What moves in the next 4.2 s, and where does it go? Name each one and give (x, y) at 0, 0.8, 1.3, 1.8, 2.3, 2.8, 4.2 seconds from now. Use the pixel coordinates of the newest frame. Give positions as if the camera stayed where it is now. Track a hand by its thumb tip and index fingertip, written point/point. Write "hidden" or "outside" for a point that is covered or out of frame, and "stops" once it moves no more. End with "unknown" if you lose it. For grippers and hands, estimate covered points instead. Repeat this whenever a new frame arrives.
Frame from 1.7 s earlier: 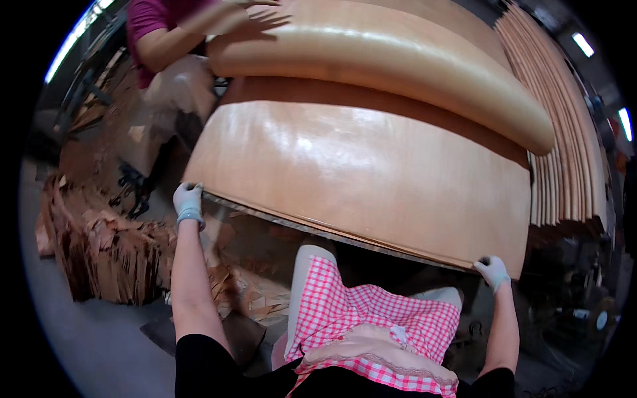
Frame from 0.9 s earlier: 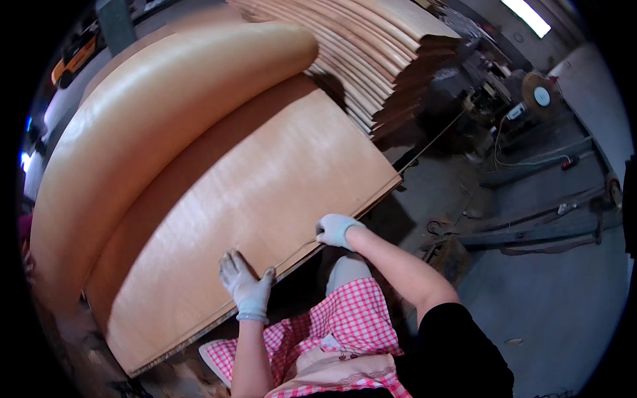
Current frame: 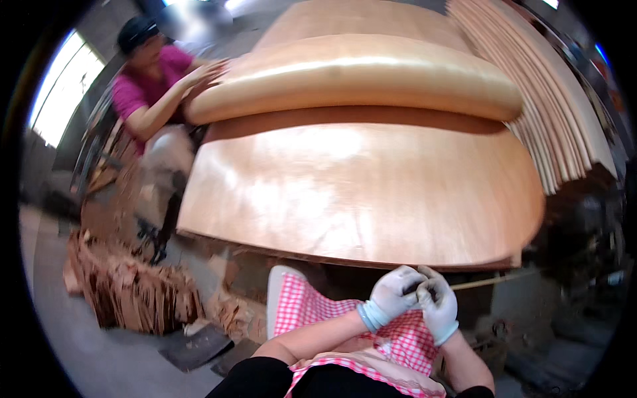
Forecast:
thin brown paper tape: (478, 284) (309, 253) (421, 262) (452, 267) (489, 277) (300, 251) (559, 255)
left hand: (421, 292)/(420, 280) (194, 229)/(192, 228) (396, 252)/(383, 218) (387, 255)/(378, 221) (425, 290)/(423, 274) (211, 232)/(210, 228) (388, 257)/(374, 220)
right hand: (422, 288)/(423, 287) (454, 263)/(464, 263) (438, 262)/(446, 261) (512, 264)/(513, 262) (438, 282)/(440, 281) (440, 262)/(443, 260) (518, 267)/(521, 268)

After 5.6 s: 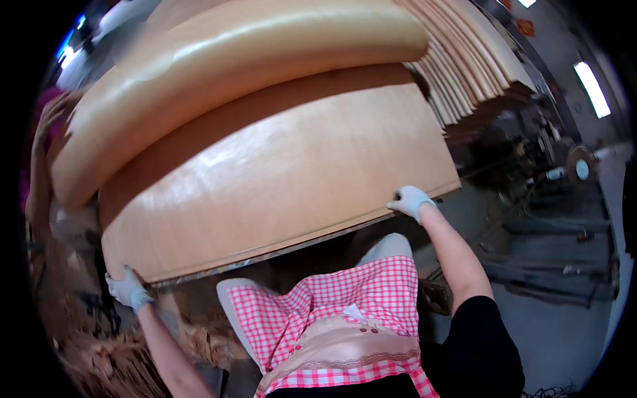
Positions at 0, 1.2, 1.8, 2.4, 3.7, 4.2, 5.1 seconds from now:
thin brown paper tape: (279, 243) (434, 209) (222, 253) (311, 230) (406, 227) (222, 255) (362, 213)
left hand: (131, 269)/(116, 270) (373, 247)/(364, 232) (128, 280)/(127, 280) (209, 240)/(184, 229) (342, 256)/(339, 248) (128, 278)/(127, 279) (328, 220)/(306, 194)
right hand: (391, 207)/(399, 204) (393, 225)/(392, 223) (385, 199)/(386, 200) (383, 207)/(390, 203) (337, 254)/(335, 251) (384, 206)/(385, 206) (392, 204)/(393, 202)

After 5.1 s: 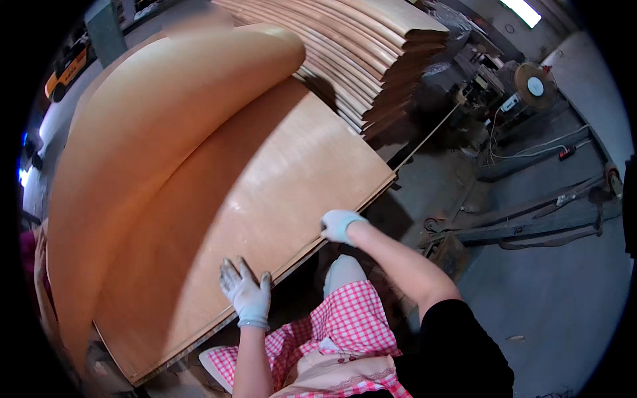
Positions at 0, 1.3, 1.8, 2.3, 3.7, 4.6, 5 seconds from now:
thin brown paper tape: (299, 254) (230, 325) (208, 328) (288, 263) (316, 273) (225, 314) (292, 256)
left hand: (266, 275)/(237, 259) (216, 334)/(213, 332) (140, 369)/(139, 369) (239, 284)/(209, 270) (269, 318)/(262, 313) (137, 364)/(134, 365) (268, 273)/(234, 255)
right hand: (328, 231)/(332, 226) (249, 327)/(242, 309) (331, 233)/(340, 223) (313, 246)/(322, 234) (263, 324)/(258, 317) (319, 240)/(330, 229) (316, 239)/(322, 229)

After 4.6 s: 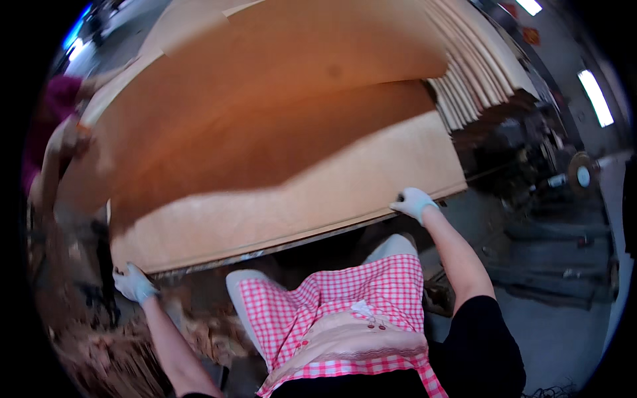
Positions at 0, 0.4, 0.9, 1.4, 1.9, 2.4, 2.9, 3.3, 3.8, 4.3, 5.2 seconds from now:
thin brown paper tape: (279, 240) (361, 211) (492, 180) (425, 221) (229, 253) (286, 234) (379, 206) (497, 176) (420, 225) (235, 249) (375, 205)
left hand: (132, 264)/(126, 264) (338, 216)/(316, 186) (333, 221)/(315, 198) (365, 246)/(361, 237) (127, 276)/(125, 276) (152, 255)/(141, 252) (322, 222)/(296, 190) (322, 222)/(300, 198) (363, 248)/(358, 239) (125, 274)/(123, 274) (341, 215)/(314, 182)
right hand: (390, 207)/(399, 202) (388, 205)/(391, 200) (455, 185)/(456, 186) (362, 247)/(355, 232) (397, 202)/(398, 201) (390, 205)/(398, 202) (425, 192)/(425, 191) (458, 184)/(460, 187) (362, 250)/(358, 246) (406, 201)/(408, 199) (410, 197)/(408, 195)

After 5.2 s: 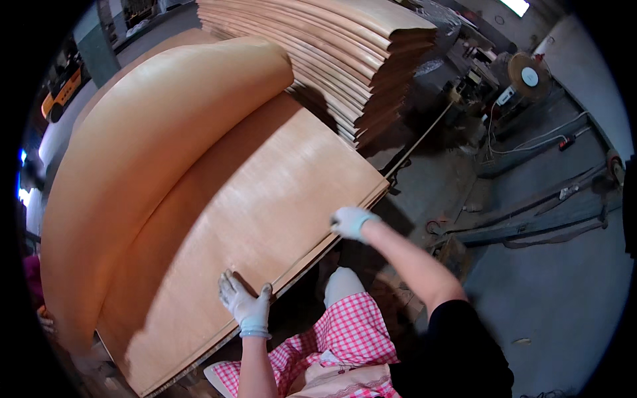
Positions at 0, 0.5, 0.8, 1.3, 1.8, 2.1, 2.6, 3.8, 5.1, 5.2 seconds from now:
thin brown paper tape: (304, 257) (435, 147) (346, 243) (202, 348) (222, 330) (293, 270) (333, 239) (199, 346) (437, 147) (435, 148)
left hand: (268, 287)/(227, 271) (261, 292)/(229, 280) (306, 305)/(291, 293) (157, 380)/(154, 379) (146, 378)/(138, 381) (262, 291)/(226, 275) (267, 294)/(229, 276) (148, 386)/(146, 387) (269, 291)/(238, 273) (269, 290)/(239, 272)
right hand: (335, 230)/(337, 226) (396, 181)/(400, 180) (311, 288)/(308, 282) (299, 268)/(302, 264) (318, 252)/(328, 239) (307, 259)/(316, 248) (386, 187)/(387, 184) (317, 249)/(321, 244) (394, 182)/(398, 181) (398, 181)/(403, 180)

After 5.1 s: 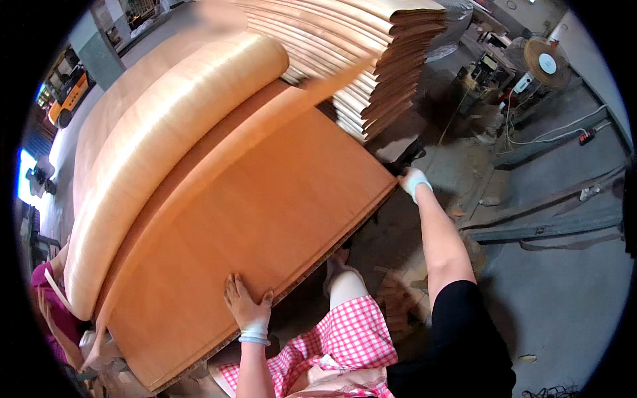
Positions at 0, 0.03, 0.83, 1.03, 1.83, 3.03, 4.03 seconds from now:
thin brown paper tape: (443, 137) (441, 138) (252, 329) (208, 354) (260, 302) (337, 257) (209, 351)
left hand: (266, 295)/(234, 277) (266, 294)/(235, 277) (236, 353)/(230, 349) (180, 370)/(180, 375) (187, 337)/(167, 332) (295, 314)/(283, 304) (158, 380)/(159, 383)
right hand: (397, 176)/(402, 174) (402, 174)/(408, 173) (227, 364)/(226, 358) (241, 327)/(245, 319) (301, 263)/(312, 250) (297, 304)/(299, 298) (322, 247)/(328, 241)

